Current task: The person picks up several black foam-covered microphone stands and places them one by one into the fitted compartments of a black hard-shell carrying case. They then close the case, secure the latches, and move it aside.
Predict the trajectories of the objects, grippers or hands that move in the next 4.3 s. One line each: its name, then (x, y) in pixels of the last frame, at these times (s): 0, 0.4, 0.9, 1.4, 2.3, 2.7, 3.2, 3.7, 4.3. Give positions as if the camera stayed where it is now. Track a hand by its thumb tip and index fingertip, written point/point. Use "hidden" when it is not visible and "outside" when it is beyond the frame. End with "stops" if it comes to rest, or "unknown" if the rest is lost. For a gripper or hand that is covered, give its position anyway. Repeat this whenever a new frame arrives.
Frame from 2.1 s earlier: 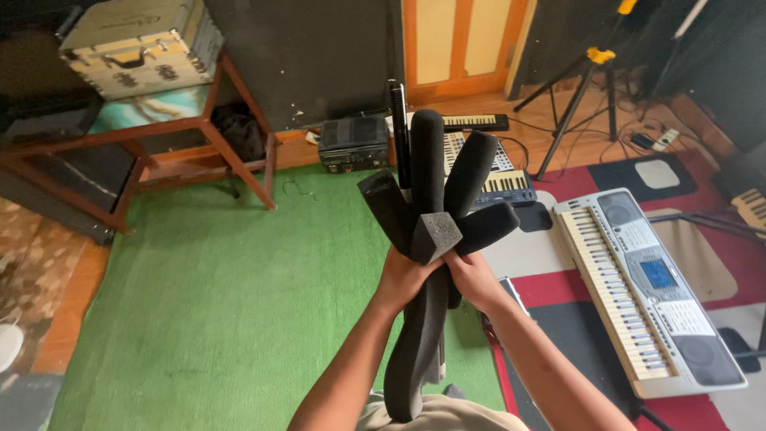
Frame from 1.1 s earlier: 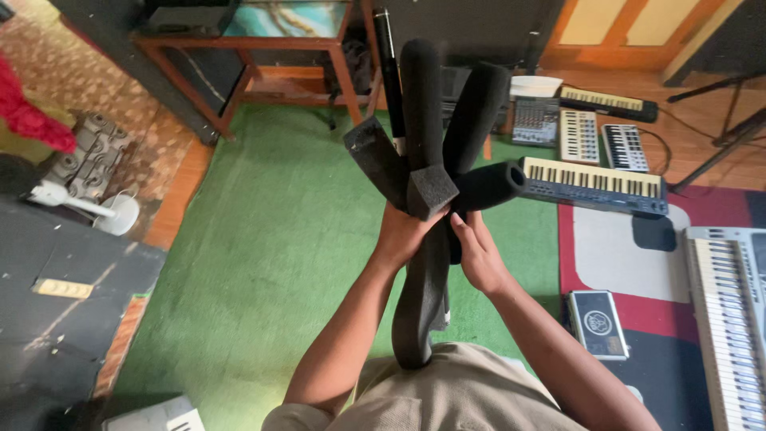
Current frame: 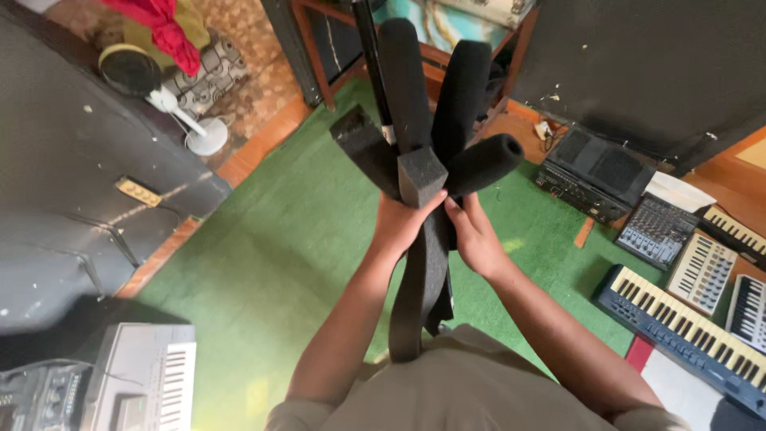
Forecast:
bunch of black foam-covered microphones: (433, 129) (415, 81) (427, 22) outside outside outside outside outside outside
long dark grooved foam strip: (419, 261) (411, 213) (406, 155) (404, 123) (440, 35) (451, 19) outside outside outside
long dark grooved foam strip: (381, 168) (364, 104) (365, 28) outside outside outside outside outside outside
left hand: (443, 197)/(429, 177) (430, 148)/(416, 132) (429, 91)/(419, 77) (429, 62)/(424, 50) outside outside outside outside outside
right hand: (450, 205)/(448, 177) (435, 155)/(438, 123) (432, 96)/(451, 63) (432, 77)/(449, 44) (438, 14)/outside (441, 8)/outside outside outside outside

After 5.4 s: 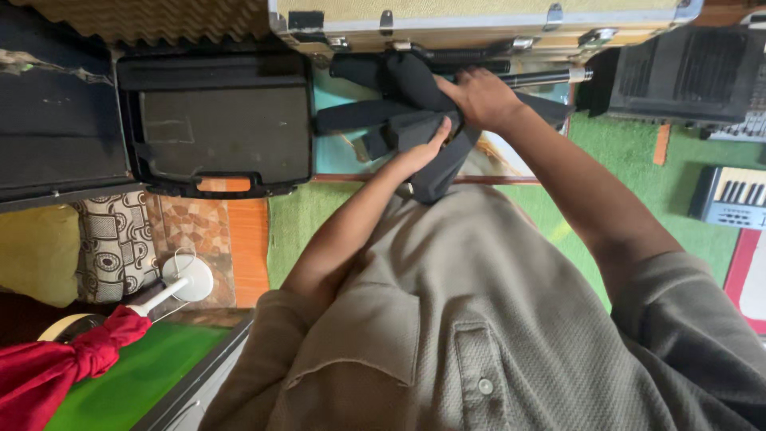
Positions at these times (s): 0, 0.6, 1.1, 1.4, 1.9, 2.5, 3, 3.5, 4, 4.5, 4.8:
bunch of black foam-covered microphones: (413, 86) (417, 83) (430, 78) (458, 75) stops
long dark grooved foam strip: (449, 158) (455, 148) (466, 137) (482, 129) (489, 128) (484, 136) (475, 133) (483, 137) (515, 112) (546, 133) (542, 134)
long dark grooved foam strip: (461, 122) (460, 113) (496, 103) stops
left hand: (449, 119)/(443, 122) (425, 148)/(441, 103) (414, 138)/(432, 98) (419, 145)/(431, 102) (411, 159)/(415, 107) (413, 155)/(400, 99) (400, 133)/(393, 102) (400, 136)/(395, 112) (371, 110)/(365, 77) (349, 116)/(335, 102) (339, 116)/(331, 105)
right hand: (458, 110)/(434, 78) (455, 133)/(445, 77) (456, 175)/(503, 133) (514, 131)/(517, 116) (516, 150)/(524, 113) (514, 161)/(512, 131) (532, 164)/(561, 129) (558, 167)/(572, 139) (651, 142)/(665, 109) (738, 160)/outside (735, 162)/(752, 169)

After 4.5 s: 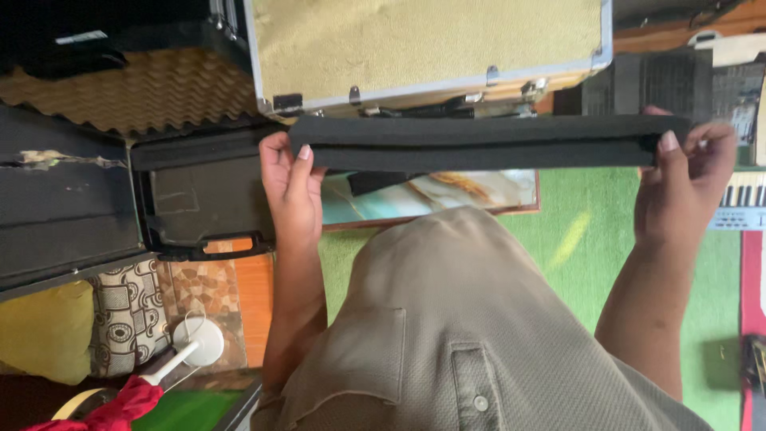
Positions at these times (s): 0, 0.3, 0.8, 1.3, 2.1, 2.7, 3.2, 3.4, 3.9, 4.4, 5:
long dark grooved foam strip: (485, 141) (482, 144) (462, 152) (340, 218) (175, 382) (116, 370) (97, 298) (92, 265) (65, 210) (102, 165) (135, 146)
left hand: (306, 150)/(291, 139) (295, 151)/(287, 143) (277, 184)/(260, 165) (190, 311)/(165, 303) outside outside (71, 384)/(69, 384) (57, 342)/(53, 343) (4, 249)/(2, 248) (28, 178)/(27, 177) (67, 153)/(60, 147)
right hand: (663, 143)/(695, 141) (662, 145)/(679, 149) (652, 145)/(666, 143) (518, 128)/(530, 127) (244, 256)/(242, 249) (170, 261)/(168, 251) (140, 207)/(140, 195) (151, 187)/(149, 178) (145, 169)/(147, 161) (178, 148)/(184, 140) (204, 129)/(210, 124)

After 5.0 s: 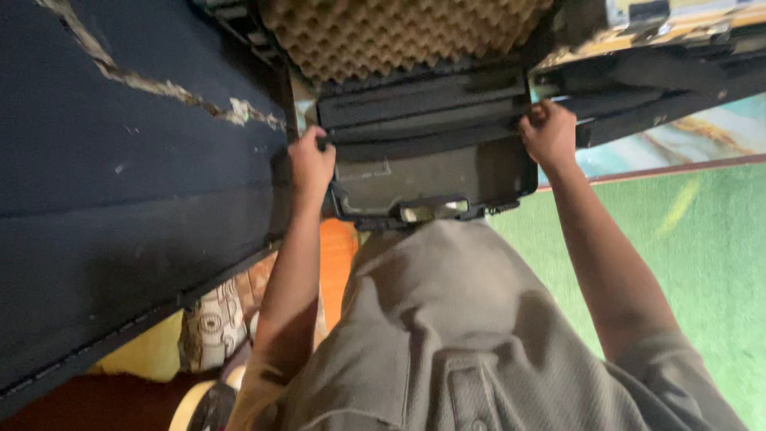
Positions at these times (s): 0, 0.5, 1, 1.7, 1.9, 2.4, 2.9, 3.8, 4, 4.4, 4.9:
long dark grooved foam strip: (429, 136) (430, 122) (432, 116) (442, 127) (439, 127) (439, 121) (409, 128) stops
left hand: (331, 142)/(323, 133) (340, 144)/(327, 139) (341, 138)/(323, 117) (374, 138)/(370, 110) (374, 139)/(369, 112) (407, 128)/(403, 111) (383, 150)/(371, 149) (355, 153)/(348, 151) (355, 156)/(347, 162) (352, 147)/(319, 121) (349, 149)/(338, 117)
right hand: (525, 117)/(532, 110) (521, 117)/(533, 101) (521, 123)/(526, 103) (515, 125)/(521, 99) (511, 127)/(519, 100) (491, 107)/(489, 106) (502, 136)/(510, 135) (502, 140)/(510, 131) (501, 143)/(510, 126) (489, 140)/(518, 98) (481, 135)/(507, 92)

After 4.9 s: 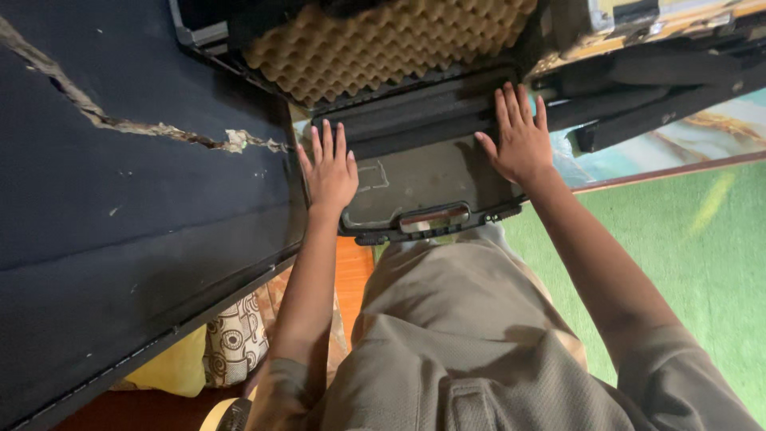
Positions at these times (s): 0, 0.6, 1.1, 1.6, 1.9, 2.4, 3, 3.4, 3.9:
left hand: (350, 155)/(338, 125) (331, 211)/(280, 156) (267, 330)/(235, 289) (247, 296)/(260, 279) (353, 328)/(342, 338) outside (585, 428)/(583, 419) (618, 309)/(614, 299) (734, 229)/(722, 215)
right hand: (478, 133)/(502, 88) (472, 172)/(488, 96) (557, 270)/(569, 227) (545, 368)/(554, 342) outside outside outside outside outside

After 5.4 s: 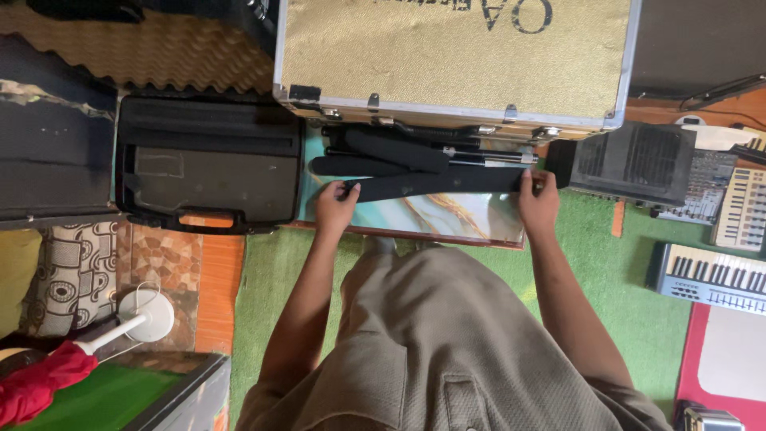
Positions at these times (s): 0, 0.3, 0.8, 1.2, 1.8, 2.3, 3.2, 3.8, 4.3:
long dark grooved foam strip: (437, 182) (437, 197) (447, 173) (442, 180) (445, 182) (430, 204) (280, 314) (206, 369) (171, 322)
left hand: (358, 185)/(345, 182) (354, 189)/(342, 188) (347, 188)/(345, 176) (340, 192)/(335, 170) (320, 189)/(318, 167) (290, 235)/(282, 210) outside/(137, 421) outside outside
right hand: (526, 170)/(534, 173) (537, 178)/(536, 180) (556, 182)/(553, 171) (560, 179)/(564, 179) (570, 181)/(576, 158) (560, 185)/(561, 159) (344, 261)/(330, 233) (204, 325)/(194, 297) (159, 261)/(151, 242)

